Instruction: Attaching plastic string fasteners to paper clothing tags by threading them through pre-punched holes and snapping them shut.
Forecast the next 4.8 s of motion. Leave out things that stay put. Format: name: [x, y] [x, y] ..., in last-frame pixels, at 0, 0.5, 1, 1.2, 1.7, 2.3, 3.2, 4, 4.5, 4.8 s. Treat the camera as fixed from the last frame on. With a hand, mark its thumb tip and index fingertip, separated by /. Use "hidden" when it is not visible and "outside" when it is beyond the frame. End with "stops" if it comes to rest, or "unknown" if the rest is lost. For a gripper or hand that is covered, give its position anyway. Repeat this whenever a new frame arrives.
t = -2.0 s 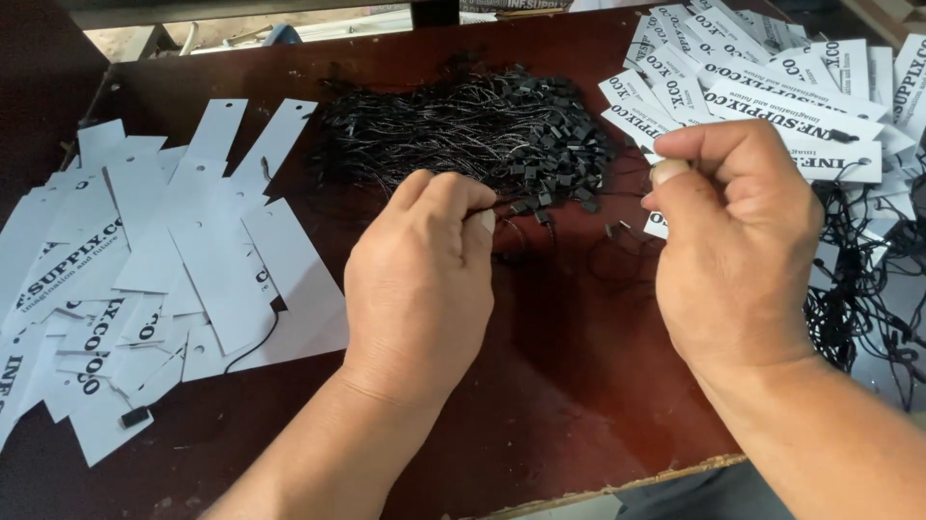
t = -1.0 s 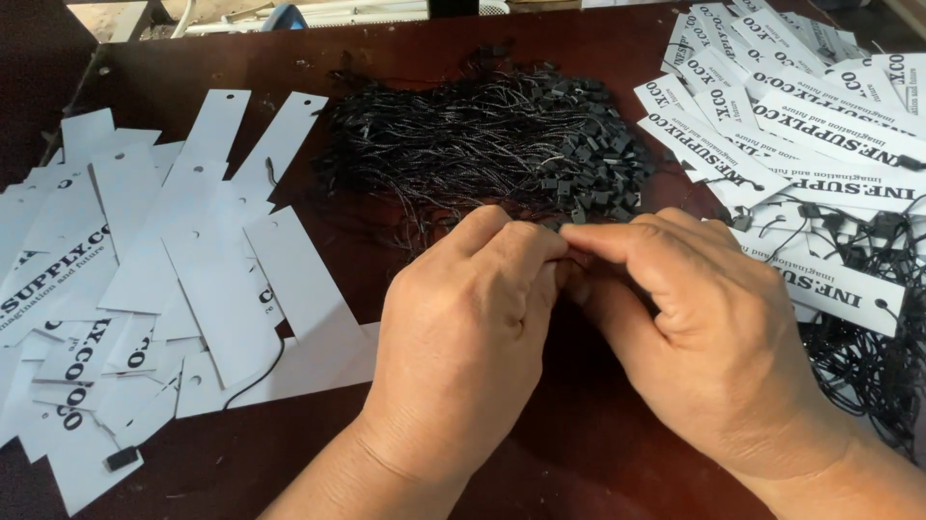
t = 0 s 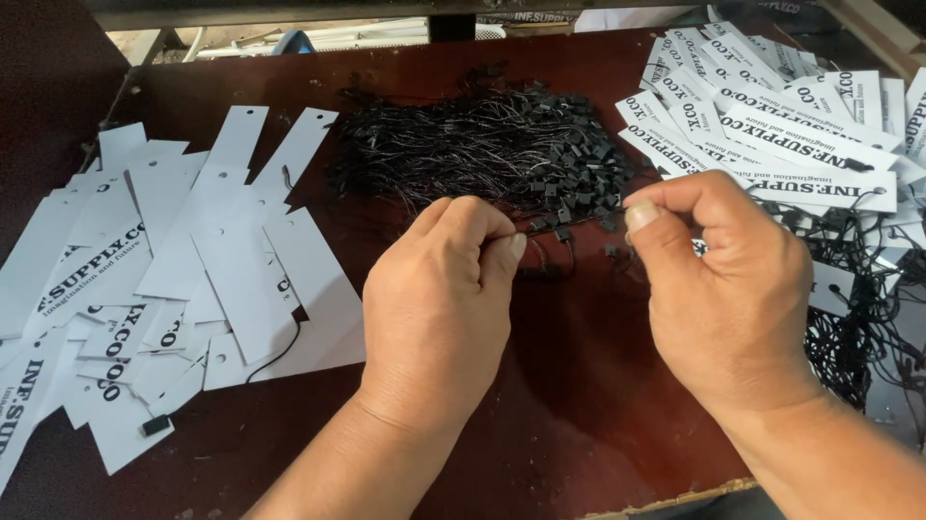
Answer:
black string fastener: [573, 222] [579, 220] [579, 219] [580, 217] [572, 220] [549, 255] [552, 246] [561, 280] [559, 319] [560, 319]
white printed paper tag: [245, 274] [245, 274] [245, 274] [245, 274] [245, 274] [245, 274] [245, 274] [245, 274] [245, 274] [240, 229]
left hand: [505, 240]/[501, 254] [495, 241]/[502, 253] [485, 242]/[502, 234] [476, 241]/[497, 239] [487, 241]/[501, 239] [531, 248]/[526, 231] [549, 258]/[543, 244] [368, 201]/[305, 145] [273, 234]/[174, 221] [253, 234]/[187, 232]
right hand: [645, 209]/[641, 218] [662, 203]/[654, 207] [664, 202]/[651, 204] [669, 199]/[658, 199] [653, 205]/[643, 196] [547, 277]/[574, 252] [551, 279]/[560, 278] [570, 254]/[579, 267] stops

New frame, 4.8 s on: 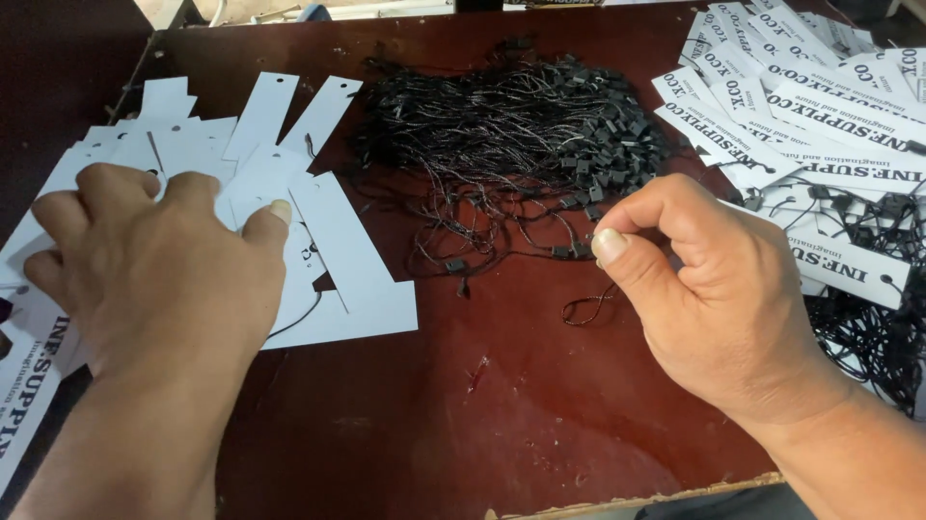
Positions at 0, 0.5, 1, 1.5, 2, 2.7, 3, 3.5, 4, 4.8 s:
black string fastener: [590, 300] [591, 301] [590, 302] [590, 302] [589, 303] [582, 254] [594, 244] [598, 233] [595, 246] [590, 271]
white printed paper tag: [263, 195] [239, 203] [216, 193] [249, 204] [337, 226] [529, 323] [593, 339] [586, 342] [588, 364] [651, 167]
left hand: [275, 203]/[209, 199] [191, 168]/[146, 174] [127, 141]/[120, 173] [155, 127]/[175, 148] [314, 182]/[268, 133] [498, 262]/[536, 236] [574, 268]/[594, 242] [591, 268]/[603, 238] [584, 252]/[587, 279] [565, 261]/[559, 292]
right hand: [608, 234]/[615, 245] [604, 234]/[612, 245] [603, 237]/[610, 247] [603, 236]/[610, 247] [601, 237]/[610, 246] [602, 244]/[611, 251] [606, 242]/[610, 250] [612, 235]/[619, 243] [599, 254]/[607, 263] [617, 262]/[580, 250]

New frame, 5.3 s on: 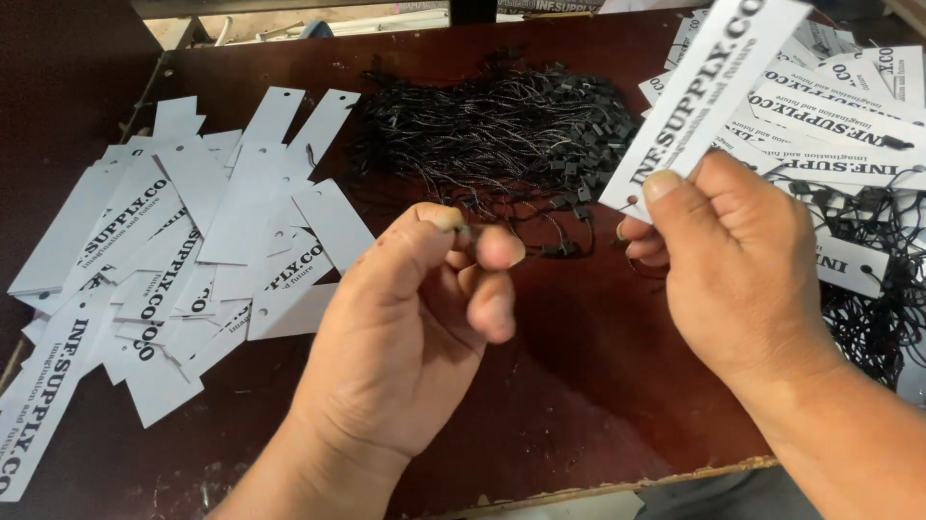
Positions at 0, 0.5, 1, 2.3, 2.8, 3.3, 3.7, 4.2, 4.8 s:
black string fastener: [547, 215] [595, 209] [588, 249] hidden hidden hidden hidden hidden hidden
white printed paper tag: [705, 98] [790, 78] [750, 76] [820, 131] stops
black string fastener: hidden hidden hidden [585, 218] [585, 218] [589, 224] [587, 241] [594, 242] [597, 243]
left hand: [451, 229]/[451, 246] [491, 263]/[485, 297] [525, 301]/[526, 317] [530, 313]/[529, 334] [532, 318]/[531, 339] [532, 321]/[530, 339] stops
right hand: [659, 181]/[631, 194] [722, 155]/[703, 186] [677, 179]/[669, 188] [615, 218]/[599, 215] [601, 234]/[608, 188] [589, 237]/[584, 208] [593, 235]/[605, 237] [603, 226]/[620, 246] [619, 231]/[620, 241]

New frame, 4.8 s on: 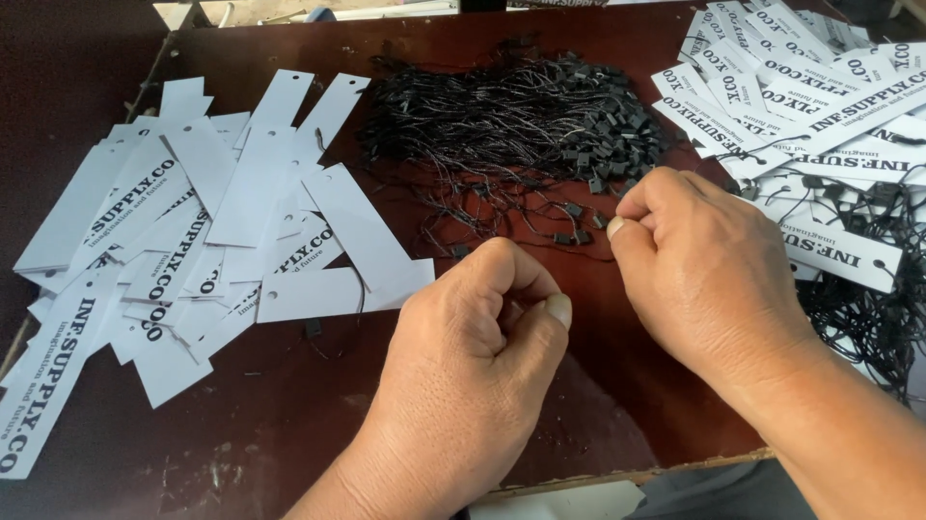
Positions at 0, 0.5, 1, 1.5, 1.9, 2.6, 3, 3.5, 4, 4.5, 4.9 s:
black string fastener: [608, 231] [612, 226] [605, 228] [614, 226] [625, 223] [626, 216] [622, 204] [637, 209] [646, 157] [590, 181] [608, 199]
left hand: [546, 311]/[548, 324] [552, 308]/[550, 325] [553, 311]/[547, 325] [554, 311]/[548, 325] [554, 309]/[549, 326] [555, 307]/[559, 307] [566, 266]/[563, 259] [616, 238]/[653, 214] [488, 162]/[510, 167] [415, 203]/[446, 201] [516, 227]/[517, 252]
right hand: [631, 219]/[631, 230] [625, 209]/[644, 230] [608, 224]/[642, 250] [627, 210]/[652, 239] [641, 196]/[654, 215] [646, 207]/[643, 200] [631, 212]/[641, 206] [645, 208]/[661, 208] [799, 135]/[807, 143] [755, 149]/[765, 153] [685, 182]/[697, 167]

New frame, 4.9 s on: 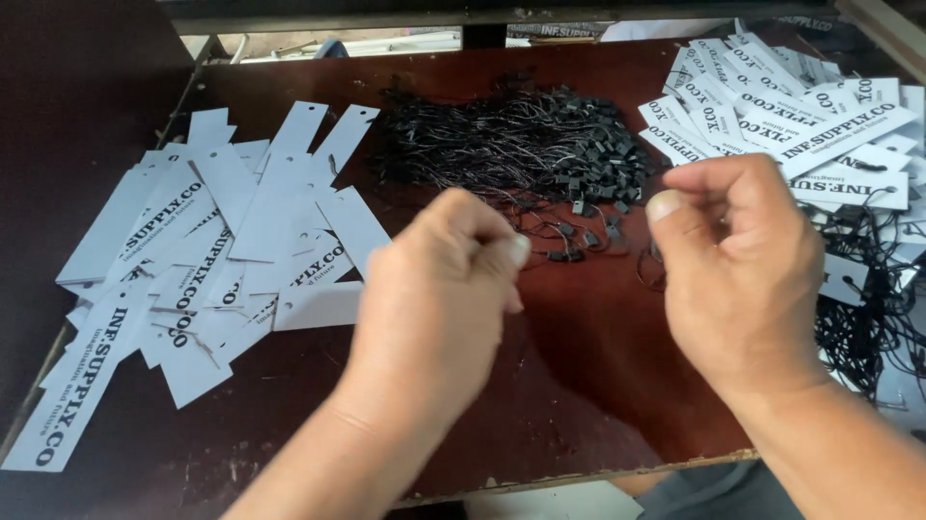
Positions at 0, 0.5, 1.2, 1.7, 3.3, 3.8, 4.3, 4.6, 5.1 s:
black string fastener: [593, 220] [575, 254] [558, 271] stops
white printed paper tag: [281, 234] [281, 234] [281, 234] [281, 234] [281, 234] [281, 234] [281, 234] [286, 248] [295, 272]
left hand: [511, 244]/[512, 266] [541, 258]/[574, 209] [470, 277]/[438, 223] [393, 239]/[363, 233] unknown
right hand: [663, 204]/[673, 191] [587, 273]/[585, 261] [588, 255]/[598, 271] [588, 256]/[598, 269] [590, 251]/[601, 261] [603, 245]/[606, 258] stops

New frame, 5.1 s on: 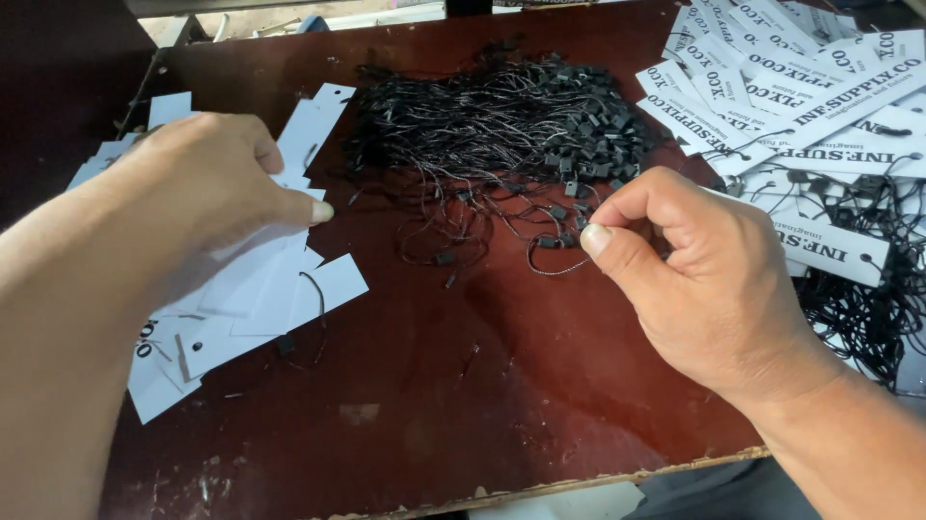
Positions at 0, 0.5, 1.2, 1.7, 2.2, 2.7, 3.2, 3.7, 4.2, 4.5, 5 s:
black string fastener: [553, 259] [553, 257] [550, 262] [544, 264] [542, 241] [559, 226] [553, 226] [533, 221] [525, 168] [601, 206] [603, 230]
white printed paper tag: [268, 267] [265, 275] [313, 206] [318, 255] [516, 316] [544, 323] [583, 337] [666, 194] [782, 125] [818, 106] [828, 100]
left hand: [320, 208]/[273, 172] [316, 211]/[264, 203] [257, 186]/[284, 205] [280, 209]/[310, 159] [508, 232]/[519, 237] [537, 244]/[557, 238] [538, 230]/[534, 250] [494, 227]/[518, 252] [374, 192]/[372, 203] [475, 260]/[483, 276] [489, 285]/[500, 302]
right hand: [596, 234]/[605, 244] [598, 230]/[604, 241] [586, 236]/[596, 249] [579, 240]/[592, 255] [552, 246]/[554, 256] [574, 237]/[572, 257] [569, 232]/[561, 258] [590, 206]/[559, 216] [708, 129]/[709, 159] [730, 150]/[790, 182] [725, 181]/[731, 178]

